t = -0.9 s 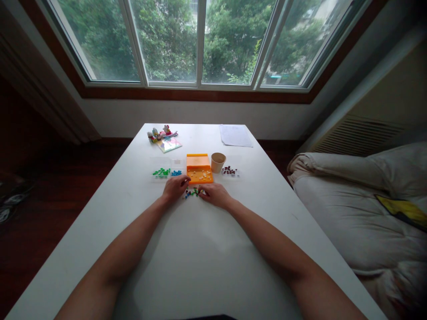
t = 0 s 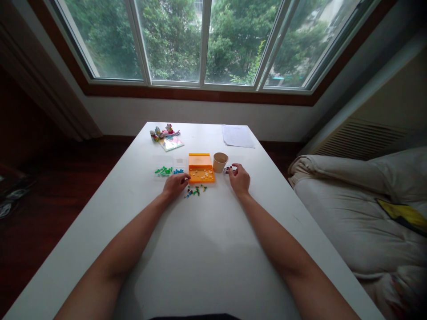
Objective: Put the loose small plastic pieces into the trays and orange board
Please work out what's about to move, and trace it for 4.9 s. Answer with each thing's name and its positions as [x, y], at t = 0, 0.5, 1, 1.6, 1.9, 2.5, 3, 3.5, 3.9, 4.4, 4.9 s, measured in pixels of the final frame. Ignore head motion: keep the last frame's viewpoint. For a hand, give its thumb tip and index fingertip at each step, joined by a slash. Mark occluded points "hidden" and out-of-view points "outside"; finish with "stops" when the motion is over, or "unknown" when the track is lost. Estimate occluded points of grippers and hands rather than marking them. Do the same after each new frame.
right hand: [230, 169]/[231, 167] [205, 190]/[204, 190] [206, 186]/[204, 187] [207, 184]/[205, 185] [209, 184]/[205, 186] [206, 184]/[204, 171] [207, 185]/[205, 186] [204, 188]/[205, 187] stops

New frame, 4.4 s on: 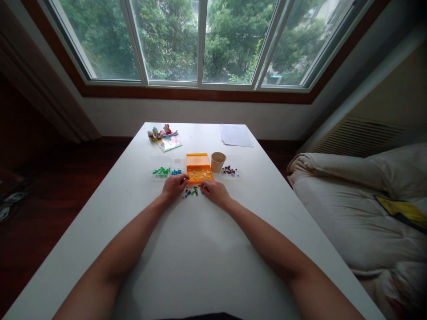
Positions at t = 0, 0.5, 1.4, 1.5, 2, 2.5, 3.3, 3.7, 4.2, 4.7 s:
small blue plastic piece: hidden hidden hidden hidden hidden [188, 188] [177, 169] [173, 169] [176, 170] [178, 168]
left hand: [187, 180]/[189, 180] [187, 180]/[189, 180] [187, 180]/[189, 180] [187, 180]/[189, 179] [188, 185]/[189, 186] [187, 191]/[189, 191] [176, 170]/[176, 169] [173, 170]/[173, 169] [175, 172]/[178, 171] [177, 172]/[178, 172]
right hand: [202, 189]/[202, 188] [203, 189]/[203, 189] [203, 190]/[203, 189] [202, 189]/[202, 189] [202, 189]/[201, 190] [208, 177]/[206, 179] [205, 180]/[202, 181] [197, 188]/[196, 189] stops

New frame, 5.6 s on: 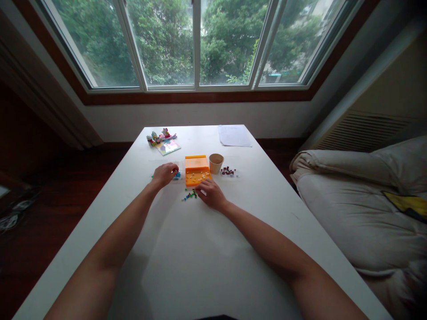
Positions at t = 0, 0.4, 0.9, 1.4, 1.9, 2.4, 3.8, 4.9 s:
left hand: [177, 172]/[178, 172] [192, 182]/[194, 182] [196, 185]/[198, 185] [197, 186]/[199, 184] [196, 186]/[197, 187] [190, 185]/[192, 185] stops
right hand: [197, 191]/[196, 192] [201, 184]/[199, 185] [199, 185]/[199, 184] [200, 185]/[199, 185] [202, 184]/[201, 186] [207, 191]/[205, 191] [204, 191]/[201, 191] [232, 169]/[229, 166]

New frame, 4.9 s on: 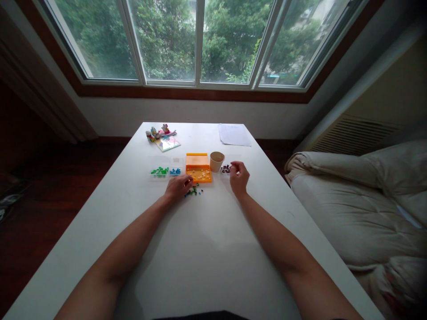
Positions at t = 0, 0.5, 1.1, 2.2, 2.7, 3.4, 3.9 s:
small dark brown plastic piece: [202, 190] [203, 190] [226, 167] hidden hidden hidden hidden
left hand: [191, 182]/[192, 182] [192, 183]/[192, 183] [194, 184]/[194, 184] [188, 184]/[189, 184] [189, 189]/[189, 189] [188, 190]/[190, 190] [188, 184]/[188, 186]
right hand: [234, 167]/[231, 164] [203, 192]/[202, 190] [227, 167]/[226, 167] [203, 189]/[200, 189] [201, 192]/[198, 191] [200, 191]/[199, 192] [199, 194]/[195, 193]

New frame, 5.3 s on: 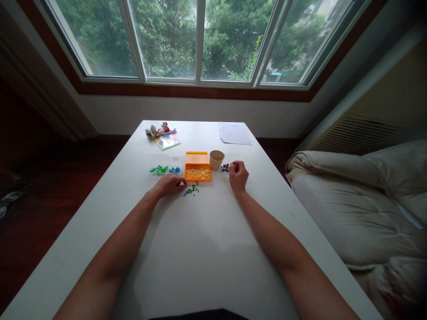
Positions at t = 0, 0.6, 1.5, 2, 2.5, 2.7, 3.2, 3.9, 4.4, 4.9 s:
left hand: [183, 186]/[186, 186] [186, 183]/[186, 183] [191, 184]/[199, 184] [190, 183]/[194, 184] [190, 184]/[193, 185] [190, 184]/[193, 185] [176, 170]/[178, 170] [166, 167]/[167, 166] [177, 171]/[179, 171] [185, 177]/[187, 178]
right hand: [233, 164]/[232, 165] [230, 166]/[229, 167] [227, 167]/[226, 168] [226, 168]/[225, 169] [217, 173]/[216, 173] [211, 177]/[210, 177] [202, 188]/[195, 186] [203, 187]/[202, 188] [222, 170]/[222, 170] [225, 167]/[224, 168]

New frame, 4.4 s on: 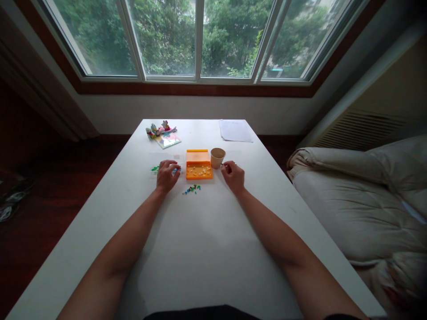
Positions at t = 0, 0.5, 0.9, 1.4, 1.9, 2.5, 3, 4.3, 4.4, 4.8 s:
left hand: [178, 170]/[180, 169] [186, 176]/[189, 176] [188, 175]/[190, 176] [186, 174]/[189, 175] [186, 174]/[189, 175] [187, 175]/[190, 175] [190, 177]/[193, 177] [199, 186]/[200, 185] [199, 185]/[200, 186] [182, 170]/[183, 170]
right hand: [224, 167]/[223, 167] [227, 165]/[225, 165] [200, 186]/[197, 184] [199, 189]/[197, 187] [200, 189]/[200, 187] [206, 174]/[205, 174] [212, 173]/[209, 171] [209, 177]/[206, 175] stops

